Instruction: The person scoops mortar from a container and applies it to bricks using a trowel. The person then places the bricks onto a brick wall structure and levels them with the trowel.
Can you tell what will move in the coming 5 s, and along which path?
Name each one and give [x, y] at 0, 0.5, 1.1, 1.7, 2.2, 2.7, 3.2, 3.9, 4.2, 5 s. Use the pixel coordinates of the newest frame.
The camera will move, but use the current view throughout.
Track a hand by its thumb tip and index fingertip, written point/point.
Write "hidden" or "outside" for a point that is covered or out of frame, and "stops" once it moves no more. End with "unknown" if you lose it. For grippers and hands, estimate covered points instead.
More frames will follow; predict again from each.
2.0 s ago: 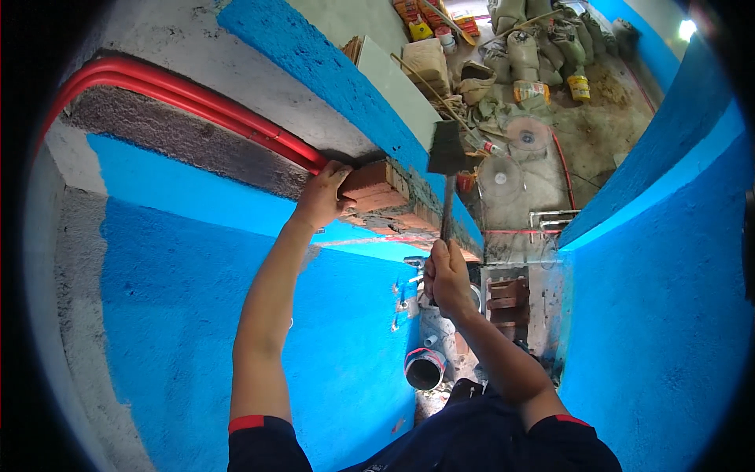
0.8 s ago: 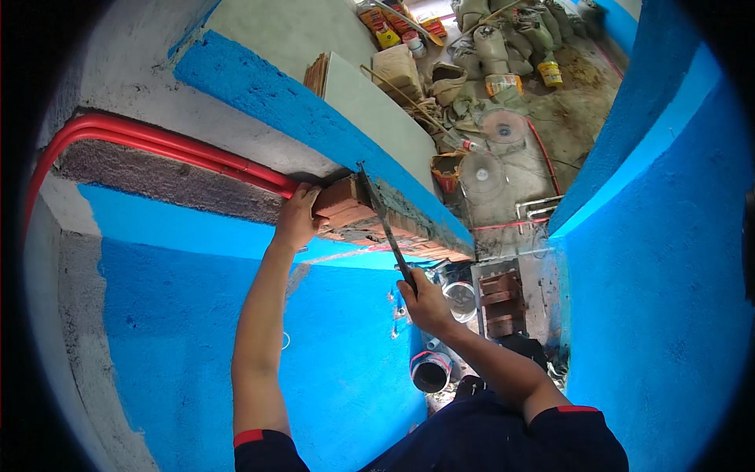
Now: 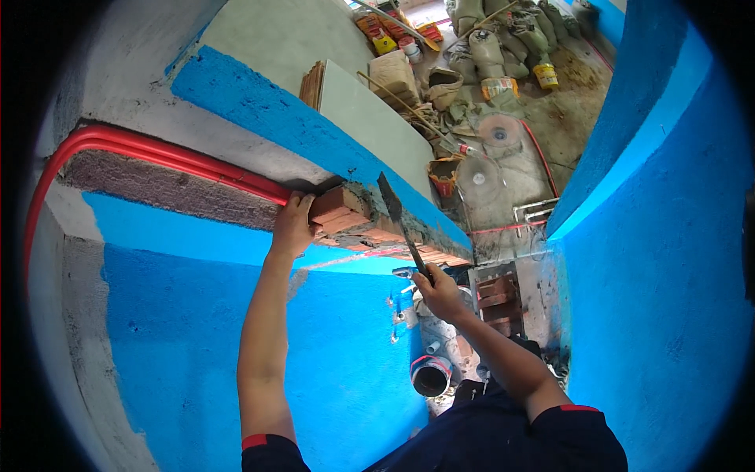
metal brick trowel: [401, 222] [408, 218] [405, 226] [401, 210] [460, 254] [501, 280] [412, 222] [343, 209] [357, 169] [370, 199]
red half brick: [334, 205] [327, 208] [327, 208] [327, 208] [327, 208] [332, 202] [326, 201] [291, 318] [347, 394] [419, 468]
left hand: [317, 227]/[310, 196] [352, 289]/[333, 270] [445, 437]/[445, 441] [438, 410]/[434, 408] [374, 336]/[377, 334] [324, 223]/[315, 189] [313, 220]/[304, 190] [294, 342]/[271, 325] [349, 408]/[332, 406] outside
right hand: [415, 275]/[423, 283] [430, 266]/[431, 278] [432, 258]/[423, 272] [443, 246]/[434, 265] [503, 311]/[501, 331] [518, 335]/[516, 345] [437, 270]/[437, 281] [327, 257]/[340, 258] [371, 223]/[380, 221] [425, 206]/[443, 207]

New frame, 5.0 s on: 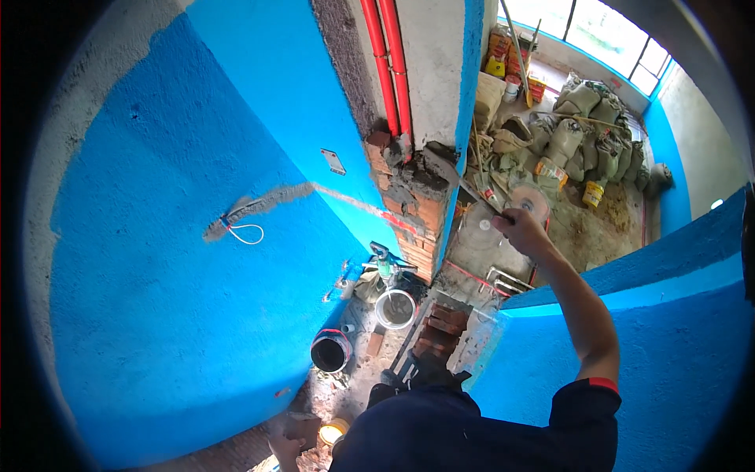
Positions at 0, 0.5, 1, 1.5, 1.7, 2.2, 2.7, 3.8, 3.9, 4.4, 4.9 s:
metal brick trowel: [458, 179] [476, 144] [508, 196] [445, 180] [445, 153] [468, 191] [468, 197] [476, 142] [482, 131] [469, 183] [481, 132]
red half brick: [301, 430] [297, 430] [299, 445] [293, 441] [298, 441] [300, 448] [312, 450] [318, 461] [319, 460] [314, 449] [315, 454]
left hand: [303, 438]/[290, 434] [301, 443]/[288, 439] [301, 441]/[287, 431] [294, 436]/[280, 427] [294, 437]/[280, 428] [300, 454]/[286, 450] [316, 463]/[302, 459] stops
right hand: [495, 219]/[503, 230] [527, 170]/[538, 184] [493, 246]/[488, 255] [413, 217]/[410, 229] [404, 176]/[403, 188] [501, 239]/[508, 240] [514, 221]/[523, 222] [528, 161]/[540, 180] [532, 160]/[542, 181] [508, 200]/[523, 217] [531, 169]/[542, 189]

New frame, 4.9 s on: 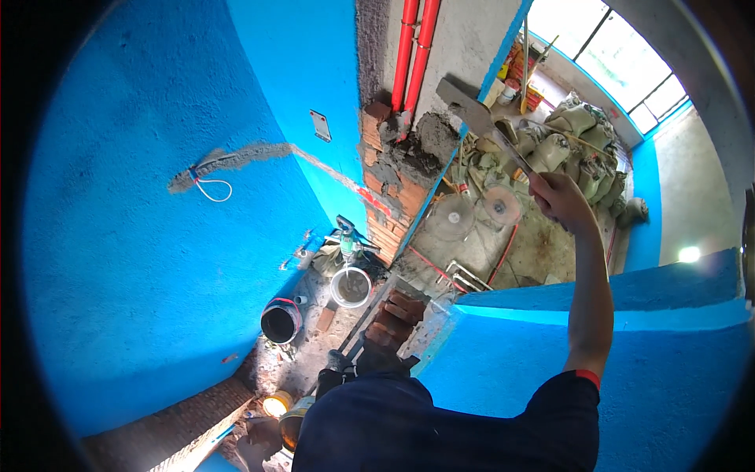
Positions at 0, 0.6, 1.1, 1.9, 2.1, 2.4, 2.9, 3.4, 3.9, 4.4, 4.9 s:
metal brick trowel: [488, 129] [504, 121] [427, 246] [232, 392] [219, 390] [217, 382] [253, 417] [220, 397] [248, 391] [261, 410] [188, 368]
red half brick: [263, 433] [262, 427] [249, 422] [262, 437] [251, 447] [243, 437] [255, 427] [243, 415] [252, 437] [274, 445] [280, 447]
left hand: [267, 447]/[255, 441] [266, 442]/[254, 436] [251, 430]/[241, 429] [250, 455]/[244, 447] [241, 463]/[227, 457] [238, 450]/[236, 434] [259, 431]/[253, 429] [251, 428]/[246, 424] [254, 443]/[248, 439] [263, 452]/[270, 438] [270, 453]/[274, 438]
right hand: [532, 178]/[537, 200] [549, 165]/[552, 187] [427, 294]/[430, 308] [273, 407]/[279, 418] [261, 424]/[264, 428] [257, 425]/[254, 418] [277, 423]/[290, 419] [251, 418]/[267, 417] [274, 402]/[289, 398] [281, 419]/[293, 411] [245, 422]/[264, 418]

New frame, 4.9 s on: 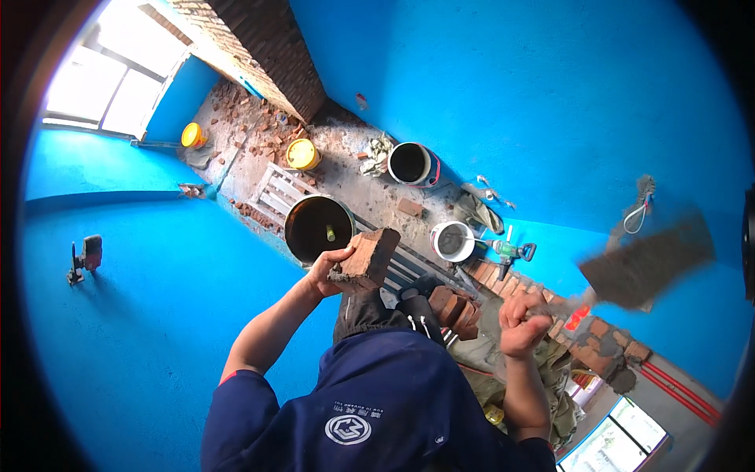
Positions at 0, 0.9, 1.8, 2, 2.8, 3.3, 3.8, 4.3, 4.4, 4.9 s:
metal brick trowel: [608, 283] [527, 256] [468, 254] [449, 237] [365, 219] [419, 191] [471, 303] [472, 347] [477, 343] [363, 245]
red half brick: [367, 260] [363, 246] [344, 241] [345, 231] [329, 211] [316, 234] [372, 233] [464, 281] [473, 284] [328, 314]
left hand: [352, 245]/[374, 246] [355, 245]/[362, 228] [313, 241]/[351, 219] [348, 251]/[340, 212] [330, 224]/[306, 192] [314, 254]/[323, 215] [348, 225]/[373, 211] [459, 290]/[461, 285] [469, 302]/[469, 293] [339, 330]/[332, 308]
right hand: [522, 317]/[504, 319] [467, 289]/[468, 299] [475, 297]/[471, 317] [463, 288]/[463, 302] [396, 260]/[406, 270] [435, 252]/[438, 269] [456, 331]/[449, 343] [456, 370]/[447, 380] [462, 369]/[453, 381] [396, 259]/[405, 266]

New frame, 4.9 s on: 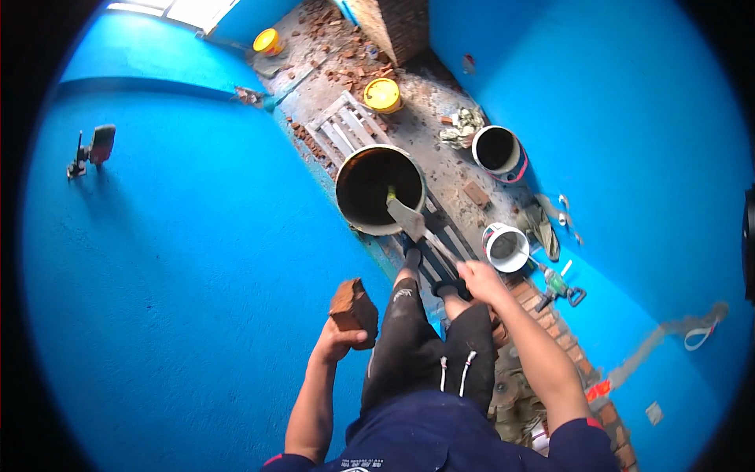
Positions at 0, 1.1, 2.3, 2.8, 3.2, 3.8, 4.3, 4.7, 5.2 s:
metal brick trowel: [422, 234] [376, 196] [412, 236] [407, 205] [376, 248] [359, 329] [348, 216] [341, 267] [376, 198]
red half brick: [354, 312] [343, 285] [267, 302] [204, 284] [184, 269] [296, 350] [267, 335] [263, 266] [284, 265]
left hand: [362, 340]/[361, 303] [353, 309]/[341, 269] [327, 345]/[215, 267] [259, 330]/[168, 256] [224, 319]/[170, 245] [298, 377]/[247, 268] [271, 380]/[253, 279] [283, 312]/[262, 236] [302, 290]/[279, 245]
right hand: [455, 265]/[461, 275] [406, 200]/[419, 210] [461, 322]/[461, 308] [487, 313]/[492, 293] [484, 316]/[485, 300] [553, 451]/[565, 450] [455, 254]/[451, 236] [392, 323]/[390, 309] [401, 215]/[414, 220]

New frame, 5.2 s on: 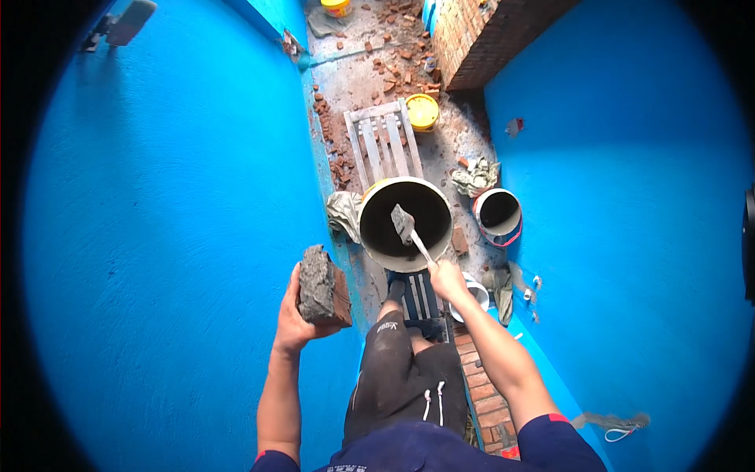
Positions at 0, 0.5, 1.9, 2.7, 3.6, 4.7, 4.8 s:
metal brick trowel: [412, 234] [412, 214] [552, 369] [519, 437] [421, 449] [437, 463] outside
red half brick: [323, 290] [340, 294] [539, 390] outside outside outside outside
left hand: [344, 330]/[318, 260] [353, 326]/[333, 283] [499, 422]/[539, 377] outside/[623, 467] outside outside outside
right hand: [431, 263]/[438, 270] [422, 220]/[429, 230] [531, 416]/[541, 408] [475, 452]/[473, 449] [396, 445]/[396, 439] [415, 461]/[415, 455] [427, 471]/[429, 466]

